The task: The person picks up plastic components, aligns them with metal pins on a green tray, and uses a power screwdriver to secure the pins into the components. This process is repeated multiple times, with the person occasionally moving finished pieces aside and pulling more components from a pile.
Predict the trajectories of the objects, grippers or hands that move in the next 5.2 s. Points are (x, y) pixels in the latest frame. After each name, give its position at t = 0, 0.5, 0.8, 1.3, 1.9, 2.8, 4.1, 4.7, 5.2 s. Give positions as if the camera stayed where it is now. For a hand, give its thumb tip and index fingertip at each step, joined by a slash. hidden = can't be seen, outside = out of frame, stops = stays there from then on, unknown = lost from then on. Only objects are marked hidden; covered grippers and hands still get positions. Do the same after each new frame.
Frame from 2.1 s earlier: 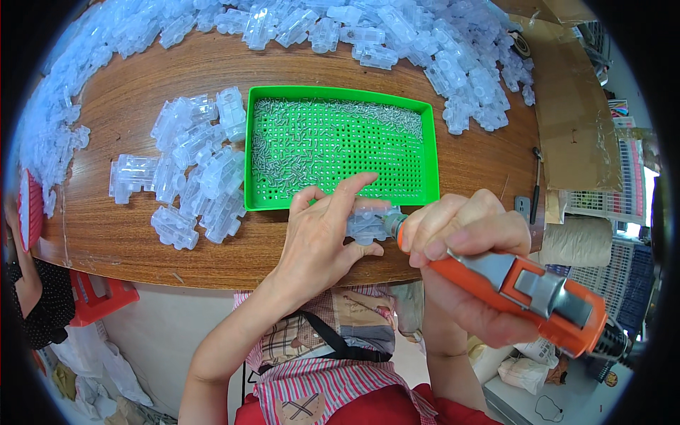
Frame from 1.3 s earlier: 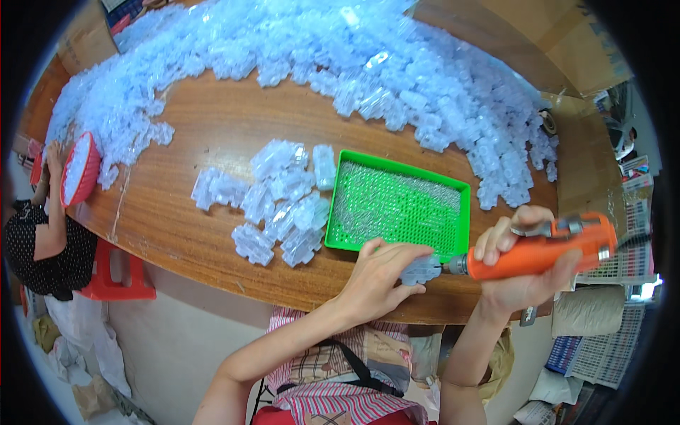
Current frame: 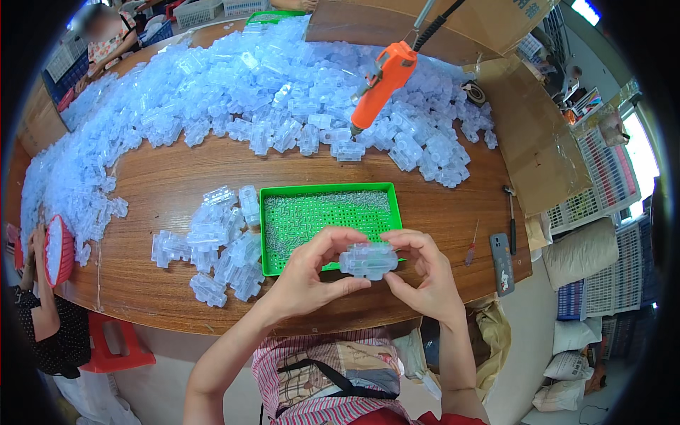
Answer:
orange power screwdriver: (382, 87) (409, 138) (447, 191) (429, 223) (442, 251) (352, 281) (558, 99) (558, 99) (435, 154)
clear plastic component: (368, 260) (355, 276) (357, 275) (355, 275) (358, 276) (357, 275) hidden hidden hidden
clear plastic component: hidden hidden hidden hidden hidden hidden (423, 175) (397, 240) (345, 259)
left hand: (363, 285)/(362, 238) (358, 287)/(372, 237) (365, 292)/(346, 221) (361, 287)/(350, 224) (366, 288)/(350, 227) (371, 288)/(359, 237) unknown
right hand: (386, 278)/(390, 240) (397, 156)/(402, 118) (423, 193)/(406, 180) (424, 221)/(397, 205) (488, 269)/(429, 219) (396, 314)/(364, 253) (419, 184)/(429, 173) (416, 250)/(422, 233) (408, 159)/(394, 117)

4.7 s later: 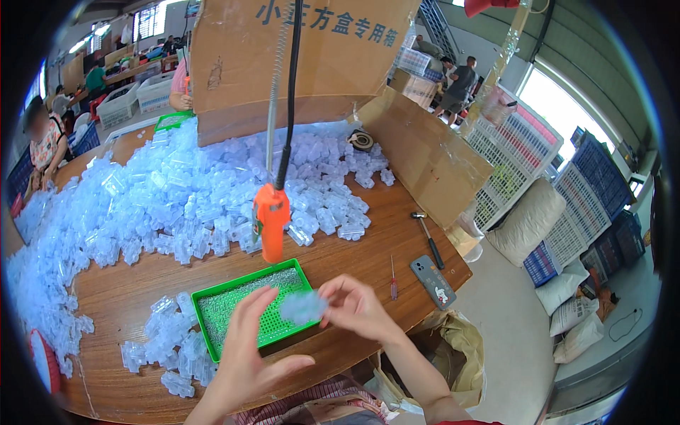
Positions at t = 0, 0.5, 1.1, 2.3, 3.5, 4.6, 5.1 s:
orange power screwdriver: (272, 221) (282, 242) (317, 276) (278, 340) (296, 273) (250, 184) (250, 184)
clear plastic component: (303, 308) (262, 337) (281, 348) (283, 346) (215, 337) hidden hidden
clear plastic component: hidden hidden hidden hidden hidden (301, 238) (329, 284)
left hand: (304, 353)/(275, 304) (280, 354)/(239, 305) (296, 365)/(279, 333) (294, 360)/(265, 325) (223, 349)/(201, 326) (247, 334)/(235, 289) (304, 308)/(298, 281)
right hand: (322, 310)/(323, 294) (271, 248)/(259, 213) (313, 274)/(288, 278) (384, 360)/(298, 326) (325, 247)/(286, 256) (312, 248)/(316, 240) (327, 283)/(330, 273)

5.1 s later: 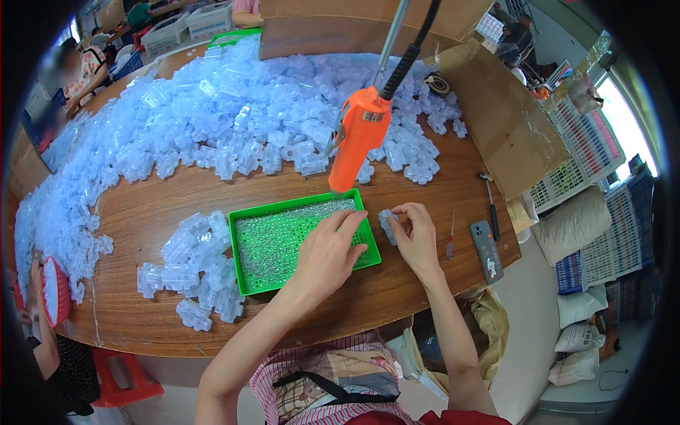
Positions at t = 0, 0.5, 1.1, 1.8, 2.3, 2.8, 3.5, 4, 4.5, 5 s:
orange power screwdriver: (358, 138) (358, 138) (366, 151) (406, 208) (400, 213) (412, 240) (341, 286) (394, 200) (339, 150) (339, 150)
clear plastic component: (390, 225) (366, 266) (317, 278) (326, 283) (325, 284) (327, 283) (321, 282) (301, 270) (237, 245) (190, 224)
left hand: (361, 246)/(362, 214) (373, 287)/(362, 238) (327, 299)/(307, 251) (332, 299)/(314, 262) (332, 299)/(310, 262) (335, 301)/(312, 265) (333, 296)/(314, 264) (306, 285)/(282, 257) (203, 243)/(198, 214) (288, 252)/(290, 214)
right hand: (389, 224)/(394, 213) (383, 272)/(380, 254) (331, 167)/(331, 151) (368, 215)/(354, 202) (366, 220)/(352, 206) (414, 252)/(367, 209) (351, 310)/(334, 268) (398, 194)/(369, 170) (387, 165)/(386, 163) (395, 180)/(383, 182)

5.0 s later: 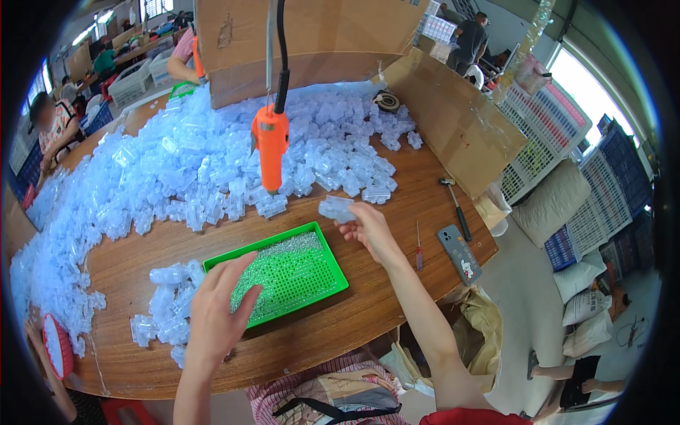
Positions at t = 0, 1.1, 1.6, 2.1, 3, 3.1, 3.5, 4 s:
orange power screwdriver: (270, 147) (335, 213) (327, 241) (325, 241) (278, 314) (276, 315) (242, 335) (302, 236)
clear plastic component: (338, 209) (299, 308) (296, 318) (293, 317) (297, 317) (295, 318) (293, 317) (290, 315)
left hand: (256, 290)/(250, 257) (311, 323)/(296, 269) (303, 336)/(286, 290) (302, 333)/(280, 287) stops
right hand: (349, 205)/(339, 210) (300, 222)/(292, 209) (315, 242)/(301, 230) (315, 236)/(303, 235) (365, 339)/(290, 294) (359, 339)/(290, 297) (308, 349)/(281, 308) (293, 238)/(300, 221)

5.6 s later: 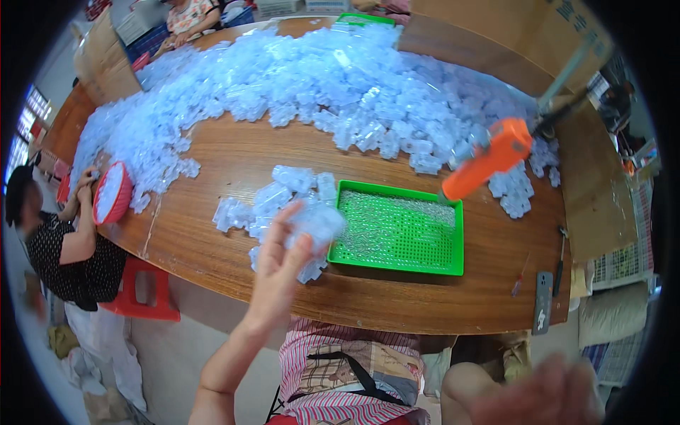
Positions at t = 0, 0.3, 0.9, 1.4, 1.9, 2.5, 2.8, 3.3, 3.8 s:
clear plastic component: (318, 225) (270, 228) (320, 267) hidden hidden hidden hidden hidden hidden
left hand: (304, 235)/(309, 211) (240, 219)/(264, 216) (293, 249)/(327, 257) (298, 213)/(286, 179) (254, 196)/(247, 179) unknown

